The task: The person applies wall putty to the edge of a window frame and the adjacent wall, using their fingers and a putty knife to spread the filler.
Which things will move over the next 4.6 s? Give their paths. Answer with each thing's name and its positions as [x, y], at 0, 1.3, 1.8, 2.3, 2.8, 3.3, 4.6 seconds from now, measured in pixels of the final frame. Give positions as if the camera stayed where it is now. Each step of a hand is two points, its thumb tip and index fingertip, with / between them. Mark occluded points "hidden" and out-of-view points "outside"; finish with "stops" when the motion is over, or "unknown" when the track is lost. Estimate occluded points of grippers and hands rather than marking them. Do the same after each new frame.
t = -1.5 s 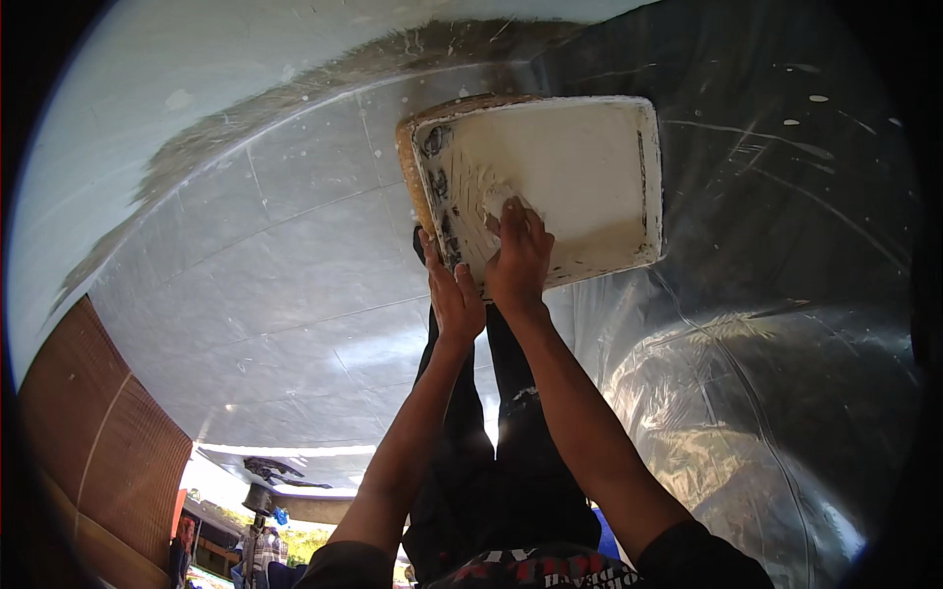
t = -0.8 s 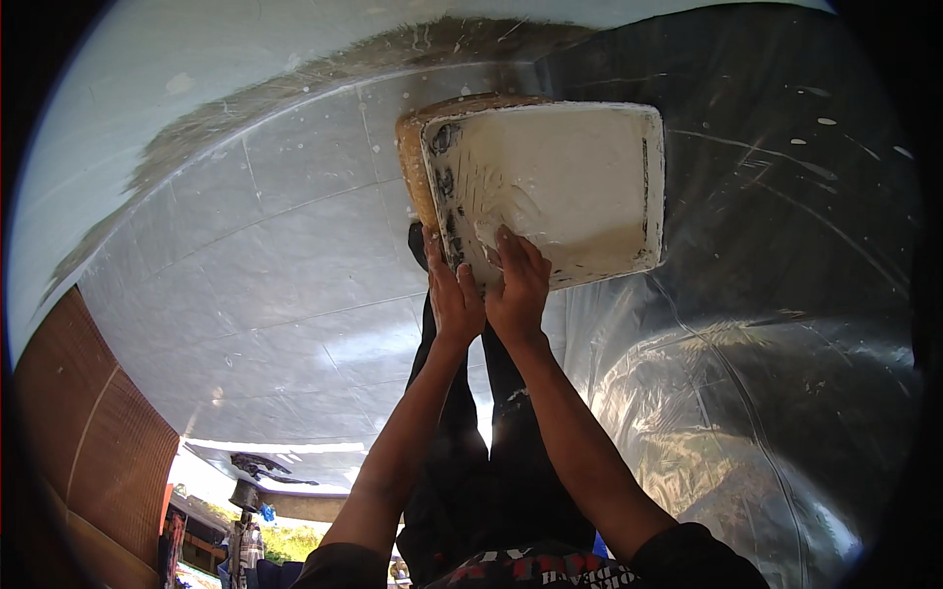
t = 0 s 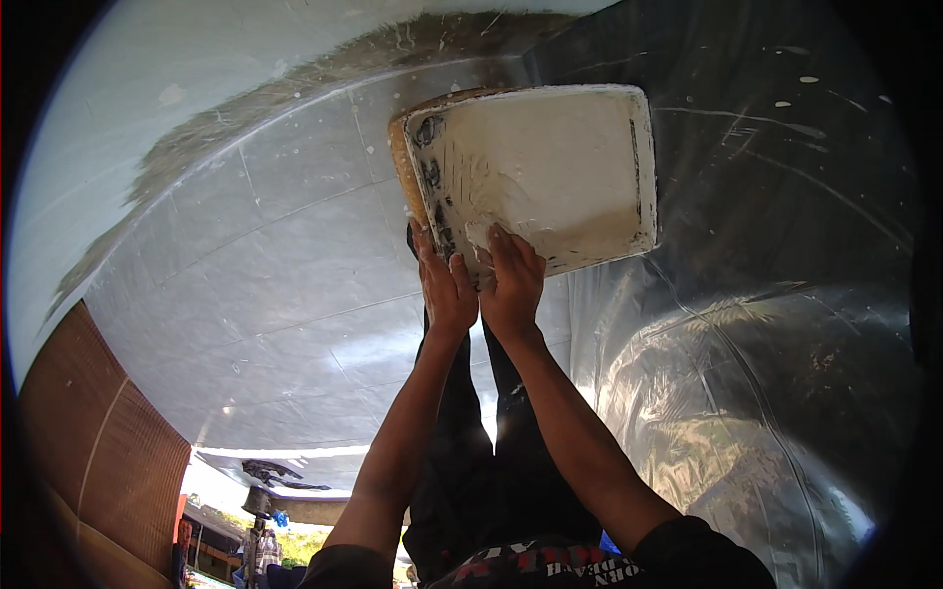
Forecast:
putty-covered flat plastic scraper: [485, 240] [524, 226] [606, 270] [599, 493] hidden hidden hidden
left hand: [458, 254]/[421, 225] [458, 262]/[412, 234] [421, 332]/[362, 278] [224, 521]/[171, 421] unknown
right hand: [498, 263]/[496, 229] [534, 241]/[530, 210] [643, 303]/[616, 229] [678, 534]/[693, 370] unknown

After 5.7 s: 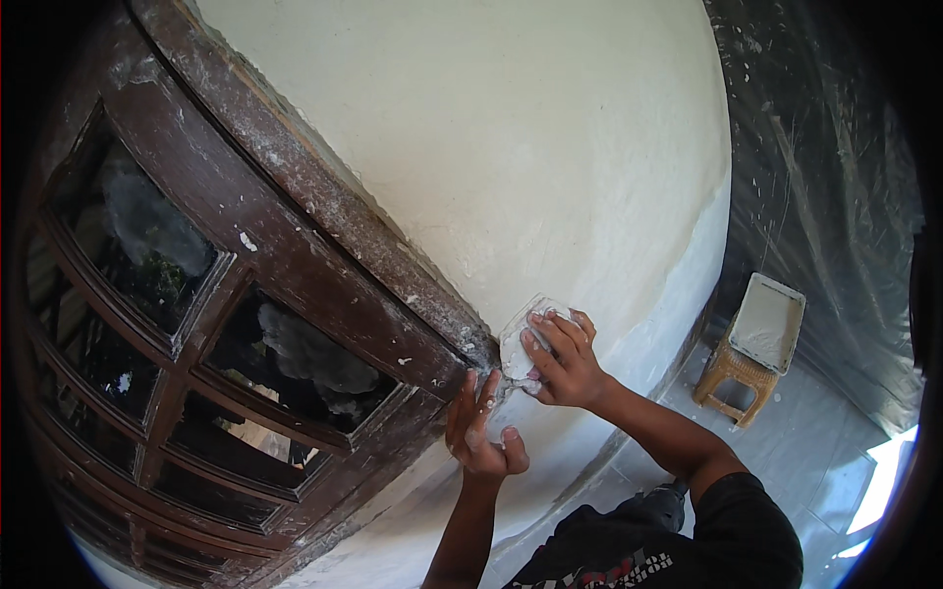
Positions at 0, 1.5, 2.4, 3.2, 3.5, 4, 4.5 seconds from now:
putty-covered flat plastic scraper: [530, 340] [552, 371] [544, 374] [549, 376] [538, 335] [555, 371] [626, 374]
left hand: [507, 422]/[485, 398] [498, 416]/[481, 395] [498, 413]/[479, 391] [491, 419]/[465, 400] [492, 418]/[467, 400] stops
right hand: [524, 374]/[522, 336] [547, 406]/[542, 371] [536, 407]/[539, 364] [546, 408]/[540, 375] [531, 375]/[530, 334] [552, 401]/[547, 370] [663, 368]/[633, 352]

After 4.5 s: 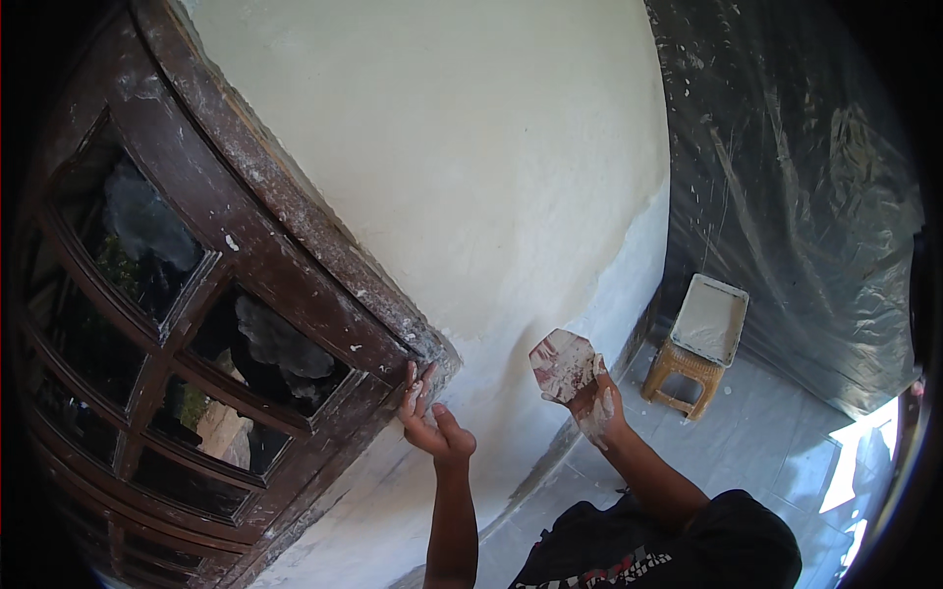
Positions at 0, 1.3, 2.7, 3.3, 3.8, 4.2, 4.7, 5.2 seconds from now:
putty-covered flat plastic scraper: [563, 365] [723, 351] [707, 365] [708, 368] [720, 346] [718, 339] [677, 279] [601, 274]
left hand: [440, 402]/[420, 383] [694, 386]/[686, 390] [692, 363]/[695, 379] [690, 366]/[693, 379] [681, 373]/[684, 383] [676, 368]/[677, 377] [636, 340]/[632, 342] [543, 369]/[524, 359]
right hand: [598, 359]/[570, 345] [729, 346]/[725, 341] [708, 359]/[704, 355] [707, 360]/[703, 358] [730, 338]/[721, 340] [732, 338]/[720, 334] [699, 271]/[671, 272] [622, 244]/[586, 259]

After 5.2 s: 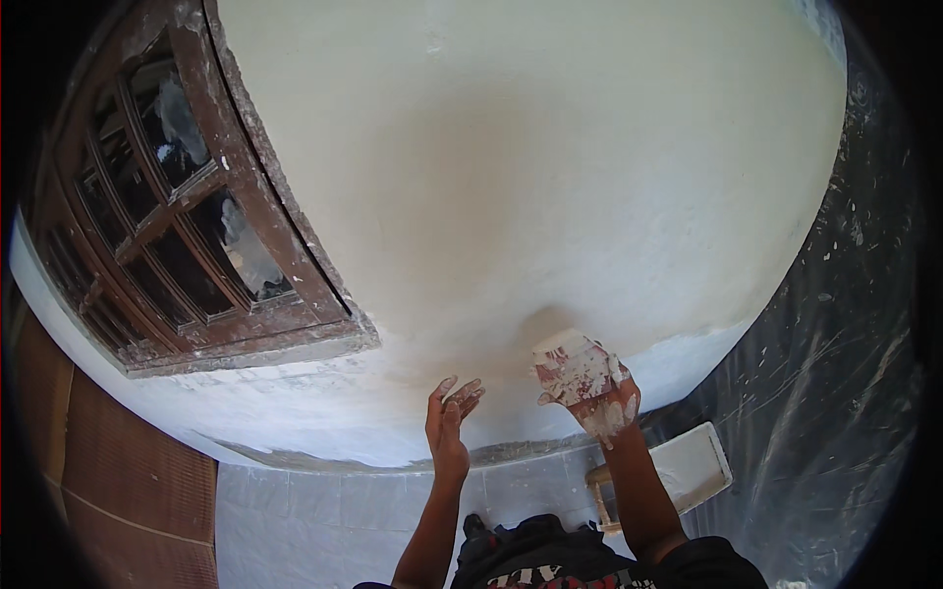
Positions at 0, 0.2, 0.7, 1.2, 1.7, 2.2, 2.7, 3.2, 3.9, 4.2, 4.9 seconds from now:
putty-covered flat plastic scraper: [572, 367] [490, 356] [436, 336] [430, 321] [430, 330] [428, 324] [440, 323] [440, 330] [450, 357] [426, 333] [420, 375]
left hand: [450, 401]/[452, 378] [371, 385]/[357, 356] [381, 360]/[357, 327] [385, 365]/[359, 332] unknown
right hand: [615, 357]/[572, 342] [494, 408]/[485, 347] [437, 363]/[421, 358] [437, 355]/[419, 343] [438, 358]/[420, 344] [441, 354]/[418, 341] [446, 357]/[427, 342] [441, 363]/[426, 350] [454, 388]/[431, 365] [415, 363]/[405, 330] [406, 387]/[406, 360]

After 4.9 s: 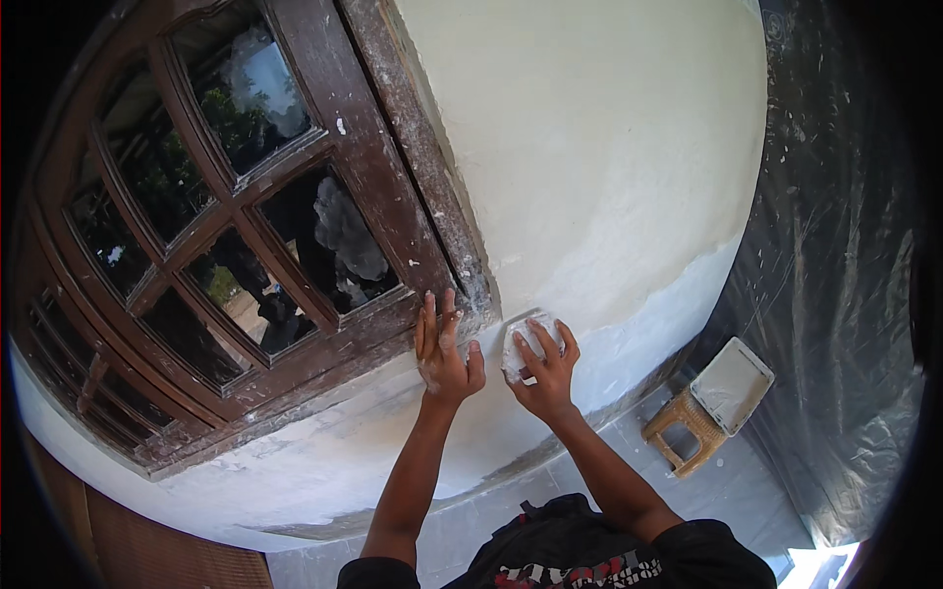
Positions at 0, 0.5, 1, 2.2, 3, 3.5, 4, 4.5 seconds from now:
putty-covered flat plastic scraper: [528, 345] [521, 352] [528, 353] [525, 332] [522, 362] [519, 368] [535, 343] [533, 343]
left hand: [470, 338]/[453, 307] [479, 344]/[463, 311] [489, 349]/[476, 314] [477, 344]/[465, 315] stops
right hand: [511, 366]/[515, 332] [506, 372]/[513, 337] [513, 364]/[525, 334] [508, 360]/[518, 325] [506, 379]/[514, 348] [504, 387]/[512, 357] [519, 363]/[526, 330] [516, 366]/[523, 334]

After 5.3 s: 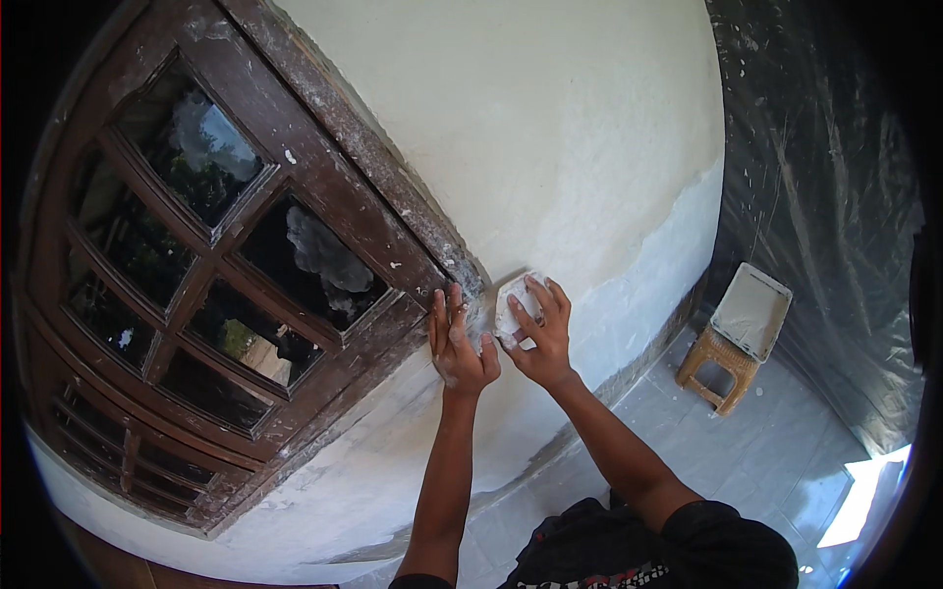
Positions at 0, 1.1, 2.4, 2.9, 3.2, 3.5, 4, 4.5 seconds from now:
putty-covered flat plastic scraper: [519, 308] [497, 331] [488, 341] [483, 356] [505, 319] [497, 361] [508, 335] [502, 336]
left hand: [482, 329]/[462, 303] [468, 350]/[453, 307] stops
right hand: [508, 339]/[510, 305] [481, 347]/[499, 319] [475, 360]/[482, 334] [469, 376]/[478, 347] [489, 348]/[500, 314] [485, 380]/[493, 346] [494, 359]/[506, 322] [485, 362]/[497, 323]

